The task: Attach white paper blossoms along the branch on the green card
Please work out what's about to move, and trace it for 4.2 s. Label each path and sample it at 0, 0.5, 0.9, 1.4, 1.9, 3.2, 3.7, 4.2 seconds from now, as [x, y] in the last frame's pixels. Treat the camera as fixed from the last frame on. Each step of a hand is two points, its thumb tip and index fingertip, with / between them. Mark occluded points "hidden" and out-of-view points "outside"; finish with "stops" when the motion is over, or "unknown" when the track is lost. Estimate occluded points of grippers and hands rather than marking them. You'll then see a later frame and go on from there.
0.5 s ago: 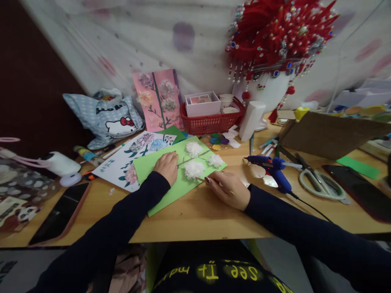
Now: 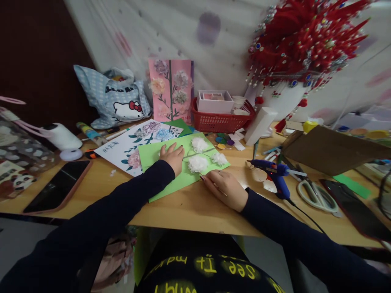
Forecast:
wooden craft stick: [211, 182] [217, 183] [222, 180] [234, 171] [228, 163] [225, 176] [230, 173] [229, 173]
white tissue paper square: [164, 156] [164, 156] [164, 156] [168, 155] [204, 164] [206, 174] [206, 170] [207, 171]
left hand: [179, 160]/[185, 152] [179, 160]/[187, 153] [169, 145]/[167, 145] [164, 156]/[159, 155] [203, 176]/[194, 161] [210, 180]/[199, 177] [209, 171]/[202, 170] [210, 176]/[204, 171]
right hand: [204, 179]/[210, 187] [217, 179]/[213, 185] [228, 173]/[219, 183] [230, 171]/[225, 163] [209, 169]/[218, 169] [208, 181]/[220, 183] [212, 175]/[225, 178] [215, 173]/[224, 177]

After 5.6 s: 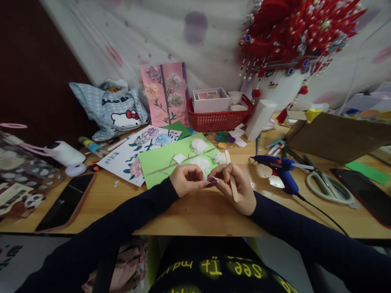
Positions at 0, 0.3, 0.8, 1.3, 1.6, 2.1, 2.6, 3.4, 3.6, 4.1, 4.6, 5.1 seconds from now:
wooden craft stick: [232, 176] [229, 176] [230, 176] [231, 175] [235, 172] [243, 168] [234, 181] [219, 182] [214, 181] [214, 182] [212, 179] [220, 175]
white tissue paper square: [209, 181] [209, 184] [208, 180] [208, 179] [208, 177] [214, 171] [202, 214] stops
thin white tissue layer: hidden hidden hidden hidden hidden [193, 158] [195, 162] [199, 173] hidden hidden hidden hidden
left hand: [213, 185]/[199, 183] [212, 190]/[201, 188] [211, 182]/[205, 185] [207, 181]/[205, 184] [202, 174]/[202, 179] [186, 156]/[185, 161] [192, 160]/[190, 166] [197, 173]/[195, 177] [190, 172]/[192, 168] [186, 169]/[188, 158] stops
right hand: [216, 180]/[229, 183] [212, 183]/[227, 183] [214, 180]/[228, 181] [214, 180]/[228, 179] [216, 175]/[231, 176] [224, 170]/[238, 172] [219, 190]/[227, 190] [218, 178]/[213, 186] [215, 178]/[211, 186] [211, 179]/[214, 188] [206, 175]/[213, 186] [224, 162]/[214, 176]

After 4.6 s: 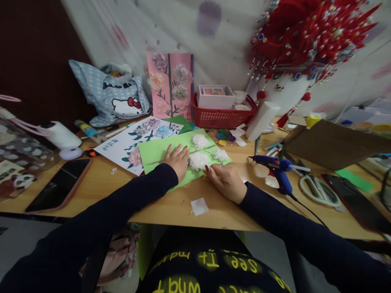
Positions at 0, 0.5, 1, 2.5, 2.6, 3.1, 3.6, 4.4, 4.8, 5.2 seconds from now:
wooden craft stick: [213, 173] [221, 170] [214, 169] [220, 180] [230, 182] [240, 163] [227, 176] [224, 179] [230, 174] [234, 167]
white tissue paper square: [199, 207] [199, 207] [199, 207] [199, 207] [199, 207] [203, 206] [206, 173] [205, 181] stops
left hand: [186, 163]/[190, 153] [185, 161]/[189, 151] [186, 161]/[189, 151] [187, 160]/[189, 152] [188, 158]/[187, 152] [212, 202]/[203, 198] [210, 180]/[201, 162] [211, 182]/[210, 174] [211, 185]/[208, 184] [209, 187]/[205, 183]
right hand: [208, 168]/[212, 181] [227, 157]/[214, 171] [214, 168]/[211, 178] [224, 173]/[213, 180] [237, 172]/[219, 179] [236, 155]/[225, 151] [217, 175]/[210, 179] [214, 180]/[211, 185] [218, 173]/[215, 179] [223, 165]/[220, 174]

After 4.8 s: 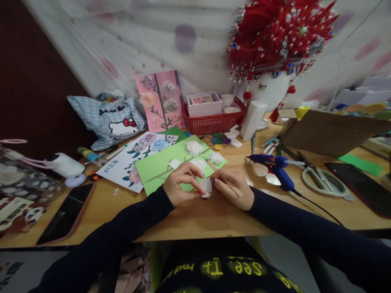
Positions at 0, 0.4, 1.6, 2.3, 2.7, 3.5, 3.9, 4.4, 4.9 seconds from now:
wooden craft stick: [225, 179] [229, 172] [216, 183] [215, 184] [215, 178] [226, 161] [229, 161] [231, 159] [230, 176]
white tissue paper square: [206, 187] [205, 189] [208, 208] [208, 208] [208, 208] [208, 208] [208, 208] [209, 209] [207, 177]
left hand: [207, 194]/[204, 193] [205, 197]/[200, 193] [200, 171]/[196, 170] [180, 168]/[184, 159] [180, 169]/[185, 159] [189, 178]/[183, 163] [178, 191]/[186, 183] [208, 204]/[205, 196] [205, 176]/[196, 176]
right hand: [214, 180]/[212, 186] [217, 172]/[216, 180] [218, 178]/[211, 184] [207, 177]/[213, 187] [208, 173]/[213, 185] [235, 153]/[223, 162] [229, 155]/[223, 157] [228, 155]/[223, 151] [220, 172]/[220, 179]

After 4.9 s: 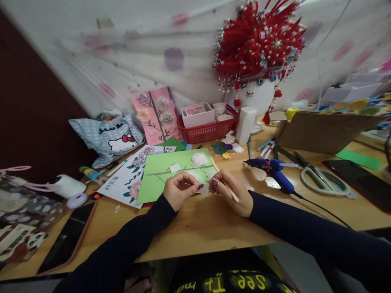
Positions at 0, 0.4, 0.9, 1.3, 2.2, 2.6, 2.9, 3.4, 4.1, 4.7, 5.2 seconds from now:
wooden craft stick: [226, 186] [226, 200] [222, 200] [221, 199] [220, 198] [220, 198] [219, 200] [221, 195] [223, 192] [228, 183] [223, 192]
white tissue paper square: [204, 188] [206, 195] [206, 205] [206, 201] [204, 201] [205, 201] [205, 204] [204, 199] [205, 197] [210, 182] [197, 228]
left hand: [202, 187]/[194, 188] [207, 196]/[192, 196] [214, 215]/[198, 207] [210, 205]/[201, 207] [201, 200]/[201, 205] [202, 201]/[202, 206] [202, 202]/[201, 207] [200, 198]/[199, 204] [200, 198]/[198, 199] [185, 186]/[182, 187] [182, 188]/[180, 190]
right hand: [216, 182]/[217, 189] [212, 203]/[212, 206] [209, 205]/[207, 208] [210, 204]/[208, 209] [210, 203]/[206, 207] [211, 203]/[207, 206] [211, 204]/[206, 207] [210, 201]/[208, 204] [212, 196]/[208, 200] [218, 183]/[216, 190] [217, 193]/[206, 195]

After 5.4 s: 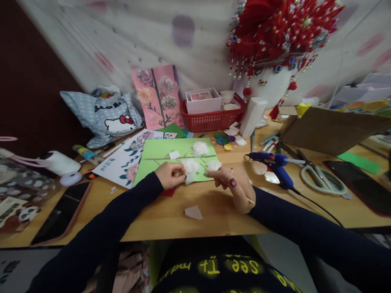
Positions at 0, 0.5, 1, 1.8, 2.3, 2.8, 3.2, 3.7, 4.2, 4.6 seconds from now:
wooden craft stick: [227, 185] [209, 183] [204, 180] [202, 174] [209, 176] [212, 175] [210, 181] [206, 178] [201, 180] [206, 177]
white tissue paper square: [194, 212] [194, 212] [194, 212] [194, 212] [194, 212] [198, 211] [190, 178] hidden hidden hidden
left hand: [185, 178]/[183, 179] [184, 174]/[183, 174] [172, 167]/[177, 162] [172, 168]/[177, 162] [184, 179]/[175, 187] [194, 209]/[188, 209] [186, 178]/[183, 180] [174, 163]/[177, 161] [178, 168]/[178, 170] [176, 171]/[178, 170]
right hand: [231, 180]/[206, 177] [208, 176]/[196, 187] [199, 178]/[193, 184] [198, 166]/[192, 180] [208, 164]/[199, 182] [217, 162]/[203, 180] [213, 171]/[202, 188] [204, 170]/[198, 185] [194, 178]/[195, 185] [203, 169]/[198, 182]

